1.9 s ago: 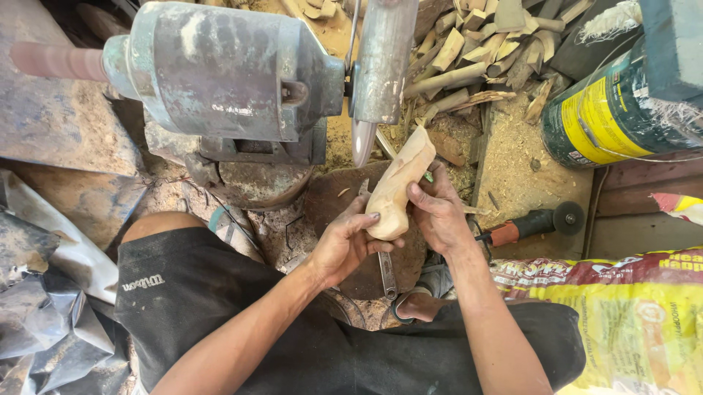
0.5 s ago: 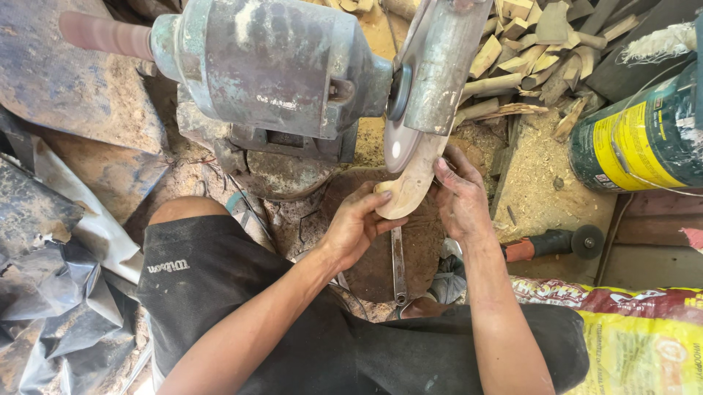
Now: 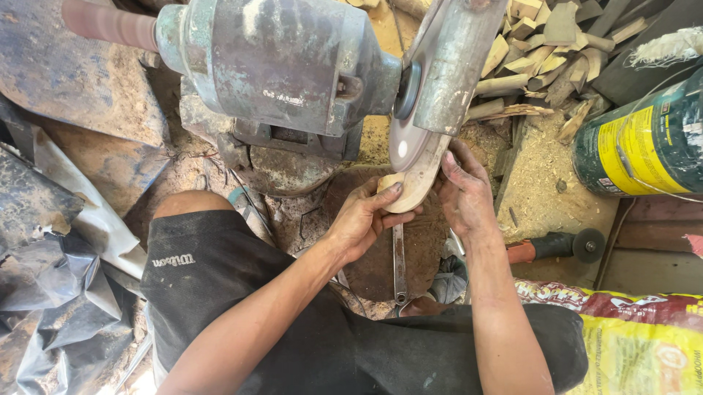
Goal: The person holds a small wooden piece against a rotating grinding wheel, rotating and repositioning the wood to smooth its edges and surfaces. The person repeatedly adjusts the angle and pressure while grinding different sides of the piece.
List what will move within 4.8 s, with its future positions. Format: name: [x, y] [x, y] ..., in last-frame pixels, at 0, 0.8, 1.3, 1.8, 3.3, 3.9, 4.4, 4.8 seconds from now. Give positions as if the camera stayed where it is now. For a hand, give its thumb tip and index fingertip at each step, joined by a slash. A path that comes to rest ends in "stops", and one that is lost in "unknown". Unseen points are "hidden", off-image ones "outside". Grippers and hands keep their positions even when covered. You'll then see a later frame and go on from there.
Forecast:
curved pale wooden piece: [421, 176] [418, 177] [417, 176] [417, 179] [413, 184] [447, 196] [442, 181] [433, 176]
left hand: [395, 184]/[404, 181] [393, 183]/[406, 179] [392, 181]/[407, 178] [392, 182]/[407, 179] [386, 186]/[400, 183] [390, 205]/[418, 206] [412, 207]/[405, 191] [406, 195]/[413, 189]
right hand: [449, 155]/[440, 136] [443, 147]/[436, 126] [442, 147]/[436, 126] [443, 147]/[431, 131] [437, 157]/[433, 135] [478, 178]/[454, 161] [468, 164]/[451, 148] [479, 141]/[443, 126]

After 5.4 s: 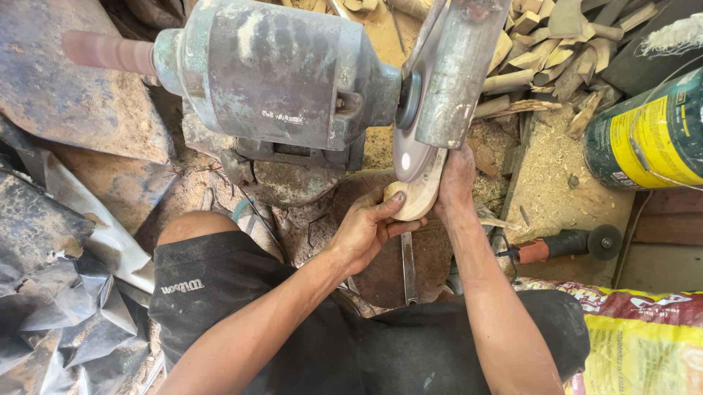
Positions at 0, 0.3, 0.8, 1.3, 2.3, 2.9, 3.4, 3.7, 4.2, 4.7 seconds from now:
curved pale wooden piece: [426, 184] [427, 187] [427, 191] [423, 195] [413, 197] [410, 199] [423, 191] [418, 190] [413, 195] [410, 198]
left hand: [398, 191]/[409, 188] [398, 191]/[411, 189] [401, 192]/[415, 190] [397, 194]/[412, 191] [389, 194]/[407, 192] [389, 206]/[404, 204] [395, 192]/[412, 197] [391, 182]/[411, 188] [388, 184]/[409, 189] [387, 189]/[408, 193]
right hand: [454, 134]/[430, 137] [453, 131]/[430, 135] [453, 130]/[435, 128] [457, 131]/[437, 130] [439, 144]/[421, 150] [443, 144]/[414, 155] [450, 135]/[427, 137] [443, 128]/[429, 126] [446, 137]/[424, 148] [444, 142]/[422, 151]

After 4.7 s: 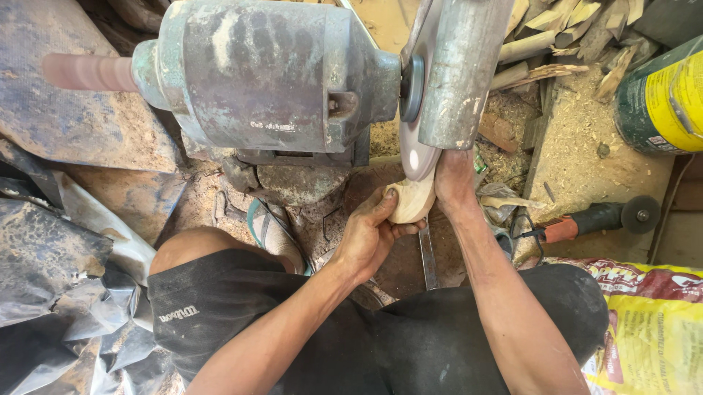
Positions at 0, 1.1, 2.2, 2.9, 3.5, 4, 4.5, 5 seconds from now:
curved pale wooden piece: [417, 193] [442, 181] [418, 190] [414, 198] [426, 198] [420, 188] [414, 192] [427, 198]
left hand: [390, 188]/[414, 189] [421, 214]/[412, 196] [392, 187]/[411, 188] [388, 202]/[405, 200] [398, 219]/[405, 213] [397, 185]/[413, 183] [392, 198]/[406, 193] [413, 226]/[401, 206]
right hand: [450, 130]/[428, 138] [482, 136]/[451, 124] [457, 139]/[438, 131] [454, 149]/[425, 148] [465, 154]/[426, 151] [449, 131]/[423, 138] [444, 140]/[418, 146] [462, 158]/[425, 155]

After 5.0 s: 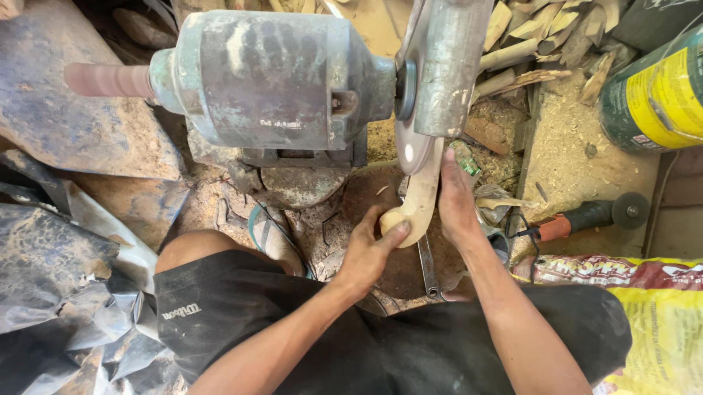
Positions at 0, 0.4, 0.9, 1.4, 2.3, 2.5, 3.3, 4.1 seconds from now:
curved pale wooden piece: [421, 195] [434, 167] [431, 147] [422, 152] [418, 156] [417, 157] [413, 160] [410, 162]
left hand: [408, 222]/[396, 204] [421, 215]/[392, 187] [420, 196]/[398, 183] [421, 194]/[397, 178] [418, 193]/[397, 174] [417, 194]/[396, 178] [414, 196]/[390, 180] [411, 211]/[385, 195]
right hand: [452, 155]/[417, 155] [436, 179]/[444, 140] [432, 162]/[436, 121] [427, 157]/[430, 125] [426, 155]/[429, 126] [426, 156]/[429, 126] [417, 158]/[418, 124] [413, 171]/[414, 137]

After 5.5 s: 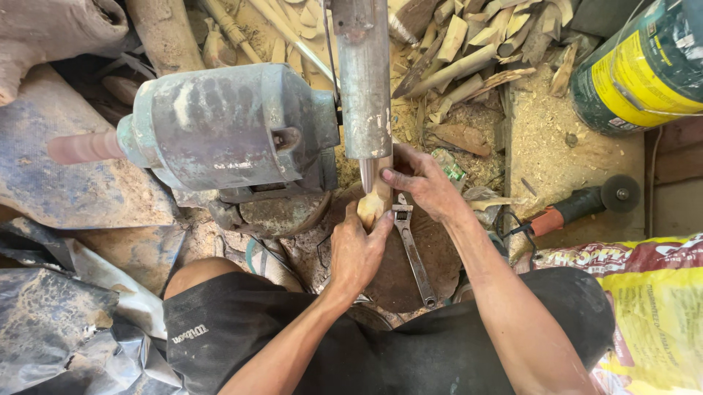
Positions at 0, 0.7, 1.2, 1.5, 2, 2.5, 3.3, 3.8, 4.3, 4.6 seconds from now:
curved pale wooden piece: [381, 182] [383, 192] [385, 190] [383, 187] [391, 181] [387, 186] [386, 191] [388, 197] [398, 176] [394, 183]
left hand: [389, 215]/[363, 203] [391, 242]/[366, 230] [395, 231]/[368, 216] [392, 217]/[368, 208] [401, 216]/[372, 203] [396, 216]/[367, 200] [391, 226]/[361, 209] [392, 241]/[374, 228] [389, 213]/[381, 194] [383, 209]/[378, 188]
right hand: [381, 177]/[377, 147] [383, 204]/[380, 171] [386, 192]/[381, 160] [385, 176]/[379, 158] [400, 177]/[395, 145] [394, 176]/[394, 142] [386, 187]/[382, 159] [392, 201]/[391, 171] [403, 184]/[400, 148] [400, 182]/[395, 149]

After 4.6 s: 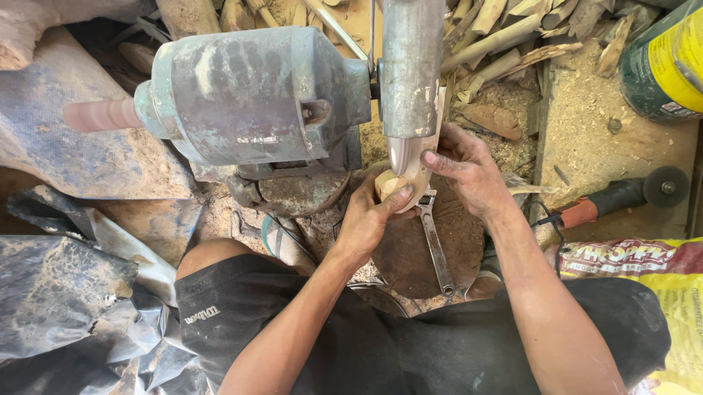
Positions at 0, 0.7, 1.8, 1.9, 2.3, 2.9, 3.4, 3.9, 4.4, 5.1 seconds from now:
curved pale wooden piece: [420, 160] [417, 168] [415, 168] [416, 166] [418, 170] [414, 174] [412, 177] [408, 181] [417, 164] [409, 169]
left hand: [408, 188]/[401, 166] [406, 184]/[401, 166] [404, 203]/[393, 185] [406, 200]/[396, 183] [403, 188]/[394, 163] [400, 187]/[391, 164] [395, 191]/[394, 182] [393, 203]/[392, 195] [403, 191]/[394, 174] [393, 189]/[390, 180]
right hand: [427, 159]/[421, 124] [422, 155]/[416, 127] [420, 172]/[415, 144] [423, 165]/[418, 133] [422, 154]/[418, 125] [419, 156]/[418, 124] [416, 159]/[413, 130] [413, 172]/[408, 141] [425, 140]/[418, 114] [414, 146]/[403, 119]

